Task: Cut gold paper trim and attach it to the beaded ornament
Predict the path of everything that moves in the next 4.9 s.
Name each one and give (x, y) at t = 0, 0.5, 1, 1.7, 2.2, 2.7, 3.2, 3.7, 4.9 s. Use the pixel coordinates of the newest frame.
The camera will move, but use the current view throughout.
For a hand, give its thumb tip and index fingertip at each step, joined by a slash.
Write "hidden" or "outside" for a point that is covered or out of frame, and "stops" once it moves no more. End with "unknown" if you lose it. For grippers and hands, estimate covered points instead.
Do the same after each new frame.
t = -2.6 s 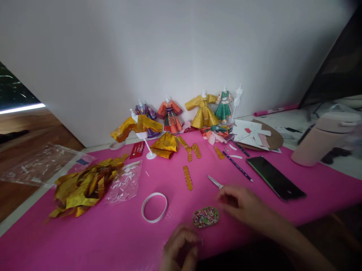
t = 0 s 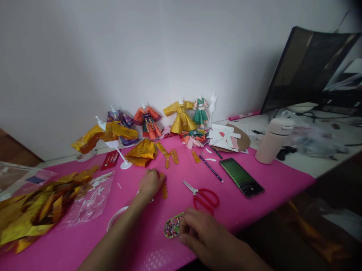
notched gold trim strip: (165, 189) (165, 192) (168, 219) (183, 224) (185, 229) (182, 229) (183, 245) (178, 245) (177, 243)
left hand: (164, 176)/(160, 173) (168, 174)/(166, 171) (179, 193)/(175, 190) (184, 223)/(165, 196) (186, 229)/(176, 204) (180, 246)/(176, 242) (184, 245)/(186, 245) (183, 245)/(181, 237) (182, 244)/(183, 242)
right hand: (184, 240)/(184, 242) (183, 237)/(185, 242) (196, 194)/(200, 203) (190, 208)/(190, 198) (185, 217)/(190, 199) (191, 208)/(197, 192) (187, 238)/(179, 207) (189, 236)/(179, 207) (190, 233)/(181, 206)

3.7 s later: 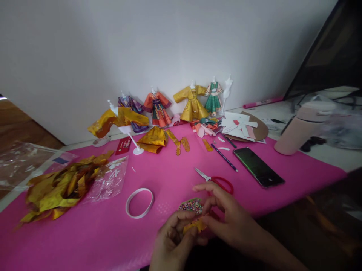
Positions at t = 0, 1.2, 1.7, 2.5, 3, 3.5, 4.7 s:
notched gold trim strip: (195, 225) (193, 223) (192, 223) (191, 223) (190, 226) (188, 226) (188, 218)
left hand: (200, 226)/(197, 218) (200, 225)/(199, 223) (196, 227)/(197, 219) (195, 225)/(199, 222) (194, 226)/(201, 226) (186, 222)/(189, 225) (191, 217)/(188, 224)
right hand: (204, 218)/(194, 191) (206, 216)/(196, 189) (203, 214)/(196, 188) (202, 211)/(198, 189) (198, 223)/(196, 211) (197, 221)/(193, 205) (196, 217)/(195, 195)

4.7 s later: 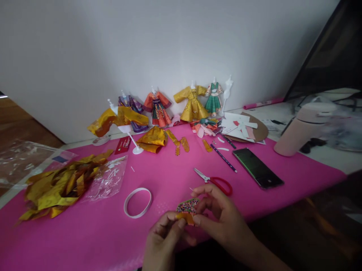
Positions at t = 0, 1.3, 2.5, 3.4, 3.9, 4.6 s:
notched gold trim strip: (186, 218) (187, 216) (184, 213) (188, 209) (190, 206) (191, 209)
left hand: (188, 217)/(186, 224) (186, 210)/(185, 217) (180, 207)/(178, 215) (189, 206)/(187, 213) (190, 204)/(189, 209) (190, 206)/(188, 219)
right hand: (194, 217)/(193, 195) (197, 216)/(193, 195) (201, 212)/(202, 205) (197, 215)/(202, 216) (197, 215)/(201, 213) (196, 219)/(198, 206)

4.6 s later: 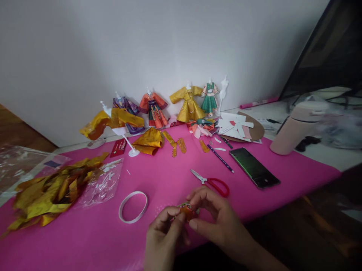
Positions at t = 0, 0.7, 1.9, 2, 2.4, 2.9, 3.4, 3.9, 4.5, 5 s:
notched gold trim strip: (187, 213) (186, 213) (185, 219) (183, 218) (181, 214) (184, 212) (190, 222) (189, 212) stops
left hand: (186, 210)/(184, 223) (186, 214)/(184, 222) (184, 213)/(183, 228) (184, 212)/(183, 226) (182, 210)/(183, 222) (189, 211)/(186, 220) (189, 213)/(189, 220) (188, 210)/(190, 212) (192, 211)/(192, 211) (192, 211)/(193, 211)
right hand: (192, 223)/(194, 210) (192, 219)/(192, 197) (190, 219)/(191, 198) (191, 218)/(191, 198) (194, 207)/(194, 205) (191, 217)/(193, 208) (191, 215)/(195, 210) (195, 211)/(198, 216) (194, 208)/(197, 216) (195, 207)/(198, 216)

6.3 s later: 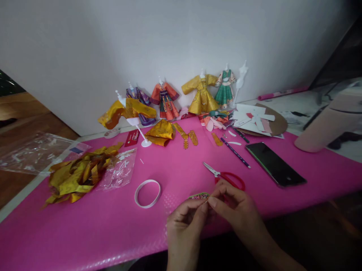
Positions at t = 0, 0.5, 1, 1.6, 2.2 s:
right hand: (210, 199)/(214, 208) (212, 196)/(208, 198) (210, 197)/(212, 209) stops

